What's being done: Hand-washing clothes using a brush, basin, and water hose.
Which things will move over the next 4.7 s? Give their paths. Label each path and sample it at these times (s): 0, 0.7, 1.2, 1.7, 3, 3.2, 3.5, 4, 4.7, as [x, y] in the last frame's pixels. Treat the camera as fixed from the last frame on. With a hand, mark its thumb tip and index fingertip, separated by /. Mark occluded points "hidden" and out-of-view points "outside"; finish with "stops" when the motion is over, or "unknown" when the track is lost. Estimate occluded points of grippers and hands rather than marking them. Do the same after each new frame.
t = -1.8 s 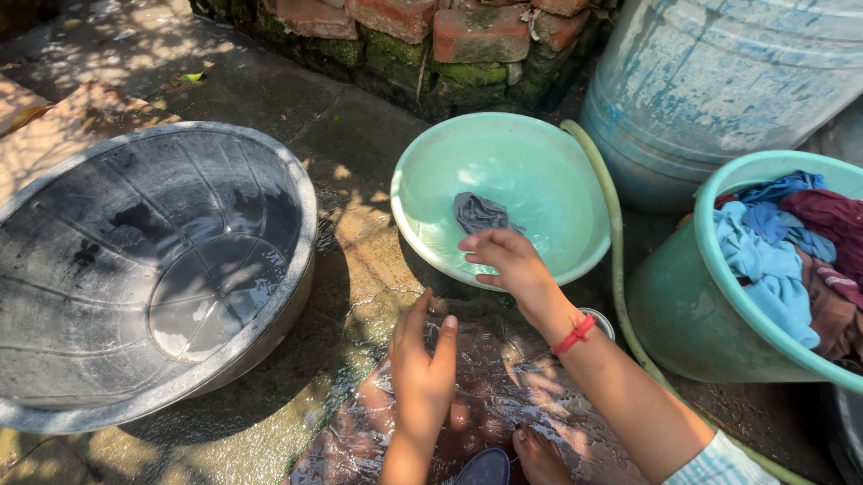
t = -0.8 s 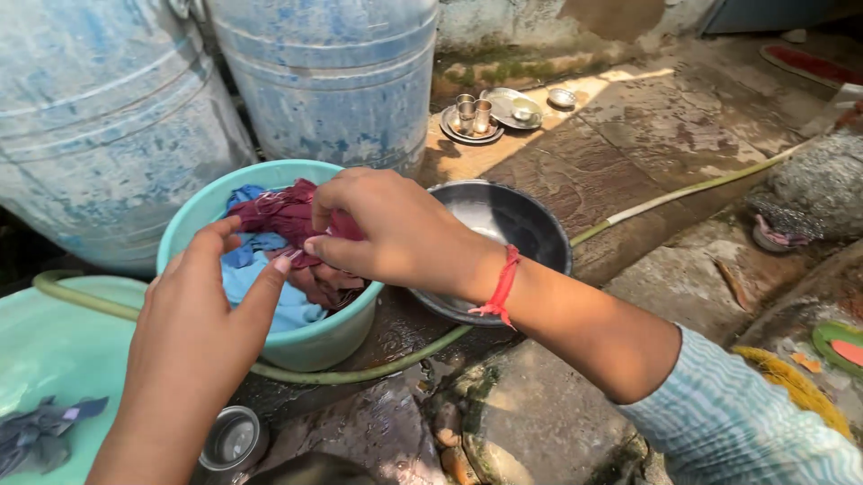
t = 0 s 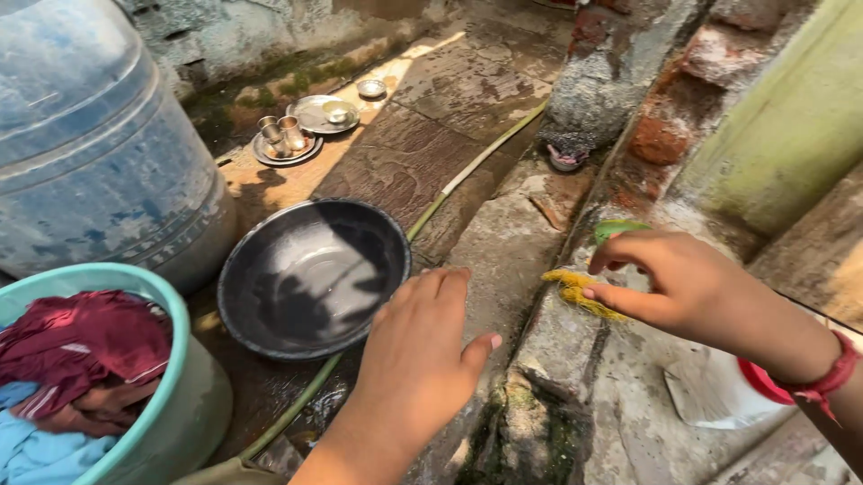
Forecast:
white plastic detergent jar: [715, 388] [715, 381] [629, 291] outside outside outside outside outside outside
red jar lid: [766, 381] [764, 358] [679, 263] outside hidden hidden hidden outside outside
left hand: [492, 338]/[458, 268] [611, 362]/[609, 271] [515, 284]/[490, 171] outside unknown
right hand: [583, 294]/[589, 271] [722, 393]/[736, 329] [651, 313]/[656, 236] outside unknown

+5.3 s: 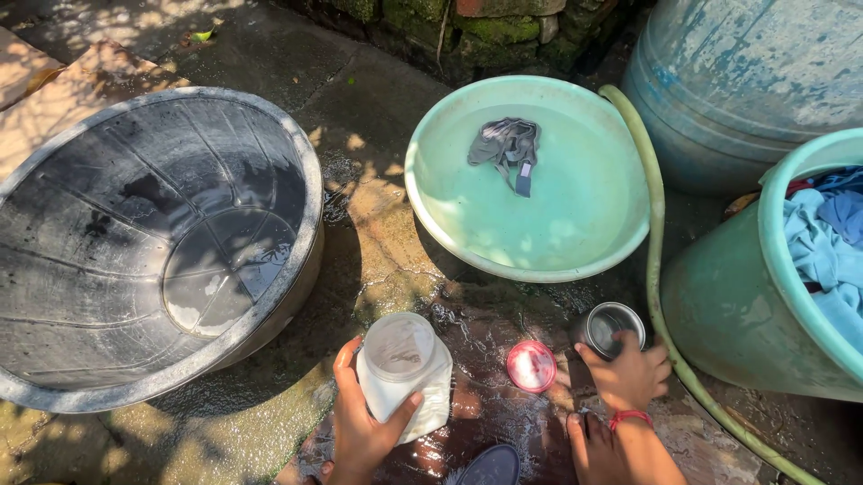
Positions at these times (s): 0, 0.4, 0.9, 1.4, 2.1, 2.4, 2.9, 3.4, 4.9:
white plastic detergent jar: [405, 377] [409, 372] [376, 375] [375, 370] [385, 360] [380, 367] [409, 368] [389, 402] [385, 387]
red jar lid: [530, 365] [530, 365] [530, 365] [530, 365] [530, 365] [530, 365] [530, 365] [530, 365] [428, 371]
small steel cup: [611, 331] [538, 343] [448, 383] [453, 392] [461, 390] [460, 387] [464, 368] [584, 327] [589, 365]
left hand: [416, 397]/[360, 340] [404, 395]/[377, 330] [358, 392]/[403, 336] [381, 369]/[434, 340] [420, 364]/[451, 337] [430, 372]/[451, 339] [385, 398]/[416, 318] [406, 410]/[333, 374] [409, 396]/[352, 360]
right hand: [585, 347]/[614, 340] [535, 364]/[551, 358] [440, 403]/[456, 391] [432, 413]/[458, 397] [433, 406]/[447, 380] [435, 407]/[451, 383] [445, 403]/[471, 385] [566, 350]/[583, 348] [450, 394]/[413, 315]

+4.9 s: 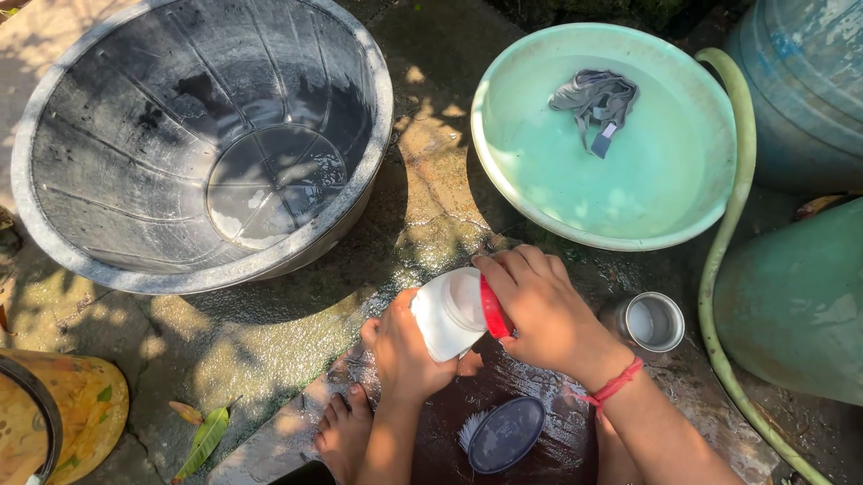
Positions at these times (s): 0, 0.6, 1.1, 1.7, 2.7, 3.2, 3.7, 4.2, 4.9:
white plastic detergent jar: [449, 315] [469, 334] [485, 332] [479, 346] [373, 314] [291, 335] [262, 349] stops
red jar lid: [495, 307] [511, 328] [517, 295] [504, 305] [374, 280] [279, 305] [232, 337] stops
small steel cup: [647, 322] [647, 322] [647, 322] [647, 322] [614, 307] [354, 329] [359, 311] [476, 358] [498, 374]
left hand: [459, 332]/[410, 286] [505, 354]/[439, 292] [520, 353]/[447, 284] [491, 363]/[451, 296] [384, 323]/[325, 311] [311, 337]/[239, 343] [386, 334]/[326, 290] [514, 368]/[477, 310] [536, 385]/[492, 328]
right hand: [507, 334]/[485, 250] [499, 368]/[471, 288] [484, 329]/[499, 257] [481, 321]/[509, 266] [603, 331]/[630, 327] [386, 360]/[395, 337] [402, 341]/[406, 316] [510, 362]/[492, 358] [502, 386]/[478, 372]

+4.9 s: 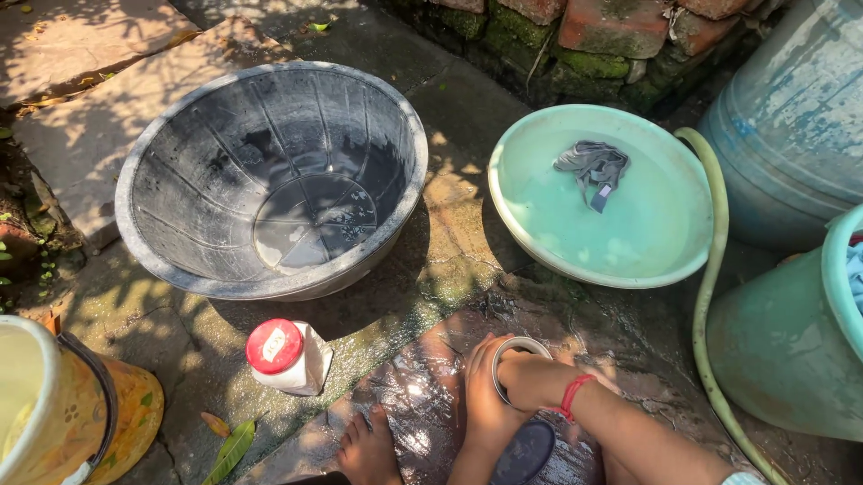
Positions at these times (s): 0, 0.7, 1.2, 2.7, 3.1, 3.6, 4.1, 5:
right hand: [516, 404]/[493, 392] [512, 396]/[505, 391] [511, 394]/[506, 377] [507, 395]/[502, 392] [510, 396]/[502, 394] [515, 399]/[511, 398] [504, 391]/[498, 382] [514, 400]/[506, 388]

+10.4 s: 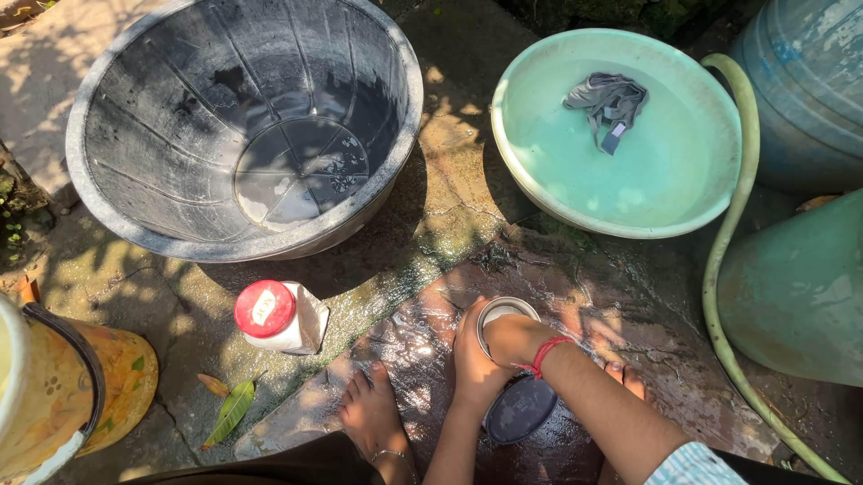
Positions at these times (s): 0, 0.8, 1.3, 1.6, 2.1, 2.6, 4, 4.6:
small steel cup: [507, 329] [450, 285] [377, 260] [389, 250] stops
left hand: [533, 352]/[495, 299] [484, 302]/[435, 263] [400, 276]/[362, 263] [409, 291]/[367, 285] [531, 366]/[533, 334] outside outside [616, 44]/[667, 48]
right hand: [503, 352]/[499, 350] [511, 294]/[492, 280] [535, 302]/[522, 287] [554, 274]/[546, 258] outside outside outside outside

